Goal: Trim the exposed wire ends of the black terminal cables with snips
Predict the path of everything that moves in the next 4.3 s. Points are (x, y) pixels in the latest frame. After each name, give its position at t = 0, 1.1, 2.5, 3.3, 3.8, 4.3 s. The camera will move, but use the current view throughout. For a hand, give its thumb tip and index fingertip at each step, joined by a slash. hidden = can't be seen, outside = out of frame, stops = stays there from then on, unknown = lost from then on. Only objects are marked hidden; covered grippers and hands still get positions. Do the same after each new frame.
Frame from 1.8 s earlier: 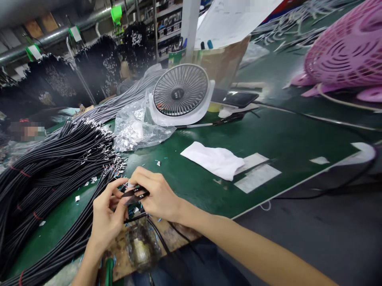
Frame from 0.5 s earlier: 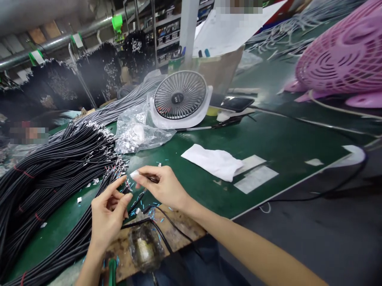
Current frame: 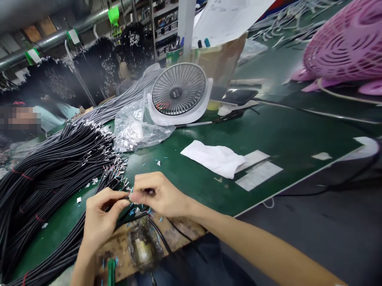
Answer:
black thread snips: (147, 191) (141, 179) (140, 190) (143, 189) (140, 187) (132, 196)
black terminal cable: (116, 201) (112, 202) (107, 204) (115, 200) (119, 204) (120, 204)
left hand: (124, 197)/(125, 196) (120, 194)/(113, 184) (117, 197)/(118, 194) (121, 194)/(119, 209) (131, 200)/(130, 208) (132, 198)/(128, 207)
right hand: (134, 189)/(145, 200) (128, 178)/(125, 177) (123, 190)/(116, 198) (127, 189)/(124, 192) (126, 188)/(137, 195) (129, 186)/(139, 195)

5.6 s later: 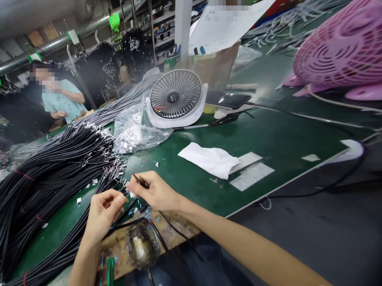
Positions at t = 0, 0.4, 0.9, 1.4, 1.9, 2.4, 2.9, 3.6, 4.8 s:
black thread snips: (141, 181) (162, 156) (140, 184) (175, 144) (144, 179) (145, 180) (145, 180) (144, 173) (142, 180)
left hand: (126, 196)/(124, 204) (125, 194)/(120, 202) (127, 197)/(122, 201) (123, 194)/(119, 198) (124, 197)/(122, 197) (122, 196)/(127, 201) (121, 196)/(125, 195) stops
right hand: (125, 183)/(137, 196) (144, 159)/(149, 174) (128, 184)/(140, 196) (154, 142)/(158, 156) (131, 181)/(126, 182) (132, 181)/(126, 183) (131, 181)/(126, 184) (131, 184)/(126, 182) (133, 187)/(126, 182)

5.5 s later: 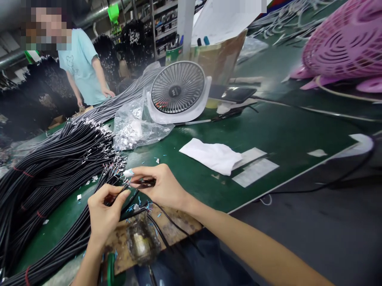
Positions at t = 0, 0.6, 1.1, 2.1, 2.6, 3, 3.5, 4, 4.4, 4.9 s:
black thread snips: (144, 183) (146, 173) (138, 170) (131, 173) (133, 172) (141, 161) (126, 181) (122, 207) (123, 181) (125, 189)
black terminal cable: hidden hidden hidden (119, 190) (120, 189) (118, 188) (107, 191) (107, 198) (97, 200) (101, 201)
left hand: (128, 191)/(125, 193) (118, 189)/(118, 188) (123, 189)/(120, 177) (126, 192)/(118, 180) (125, 188)/(118, 191) (119, 191)/(117, 182) (111, 192)/(115, 184) (114, 192)/(117, 189) (103, 193)/(106, 194) (110, 194)/(115, 194)
right hand: (131, 187)/(124, 178) (142, 174)/(144, 177) (138, 171)/(136, 173) (133, 189)/(134, 189) (133, 184)/(135, 186) (136, 164)/(142, 171) (118, 183)/(111, 179) (119, 197)/(117, 198) (114, 180)/(107, 179) (116, 193)/(111, 188)

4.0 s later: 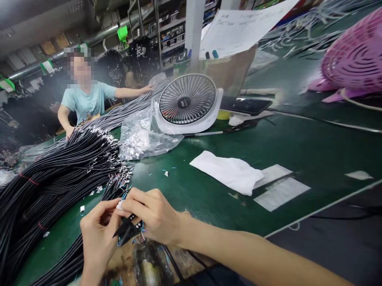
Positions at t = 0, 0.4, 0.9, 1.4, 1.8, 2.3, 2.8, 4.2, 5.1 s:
black thread snips: (128, 226) (131, 197) (133, 206) (129, 213) (137, 188) (139, 198) (138, 188) (141, 191) (141, 201)
black terminal cable: (112, 214) (102, 216) (106, 218) (111, 215) (111, 215) (112, 216) (109, 209) (109, 214) (111, 216)
left hand: (121, 207)/(123, 204) (109, 209)/(111, 210) (116, 211)/(121, 211) (120, 210)/(123, 211) (119, 209)/(121, 216) (117, 207)/(122, 214) (115, 208)/(121, 200) (113, 210)/(119, 207) (116, 211)/(122, 207)
right hand: (126, 214)/(123, 215) (122, 196)/(114, 193) (123, 211)/(118, 205) (131, 208)/(135, 215) (120, 203)/(133, 207) (126, 195)/(138, 205) (121, 192)/(120, 197) (124, 197)/(118, 183) (128, 204)/(117, 193)

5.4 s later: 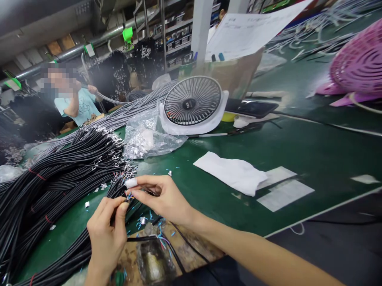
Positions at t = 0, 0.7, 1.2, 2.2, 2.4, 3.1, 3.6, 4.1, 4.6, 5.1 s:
black thread snips: (150, 190) (147, 196) (147, 196) (148, 198) (148, 199) (144, 208) (141, 212) (138, 185) (141, 194) (144, 191)
black terminal cable: (117, 210) (110, 210) (113, 212) (116, 210) (115, 215) (123, 219) (122, 219) (116, 208) (118, 214) (123, 217)
left hand: (123, 205)/(129, 204) (117, 206)/(121, 200) (118, 206)/(120, 200) (118, 201)/(126, 212) (118, 202)/(123, 220) (130, 209)/(131, 220) (128, 206)/(130, 222) (131, 206)/(125, 210) (128, 208)/(124, 217) (131, 206)/(130, 218)
right hand: (130, 193)/(125, 187) (130, 198)/(123, 197) (129, 195)/(123, 198) (130, 196)/(126, 204) (130, 200)/(125, 206) (139, 204)/(137, 210) (142, 207)/(137, 211) (126, 197)/(134, 204) (125, 206)/(135, 210) (133, 194)/(141, 203)

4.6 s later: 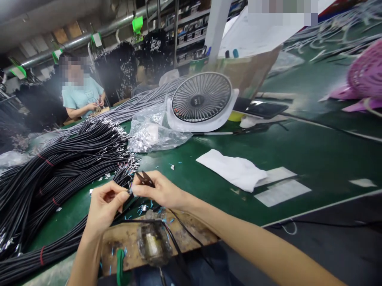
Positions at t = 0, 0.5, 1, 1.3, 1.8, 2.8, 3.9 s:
black thread snips: (145, 180) (148, 178) (146, 178) (145, 172) (155, 171) (152, 180) (149, 178)
left hand: (132, 192)/(127, 200) (135, 191)/(133, 202) (133, 189)/(130, 198) (133, 189)/(133, 201) (132, 188)/(123, 193) (133, 189)/(133, 189) (130, 189)/(134, 189)
right hand: (130, 190)/(139, 194) (137, 180)/(145, 188) (132, 179)/(147, 190) (131, 183)/(140, 192) (144, 170)/(144, 175) (140, 180)/(132, 175) (144, 181)/(132, 176)

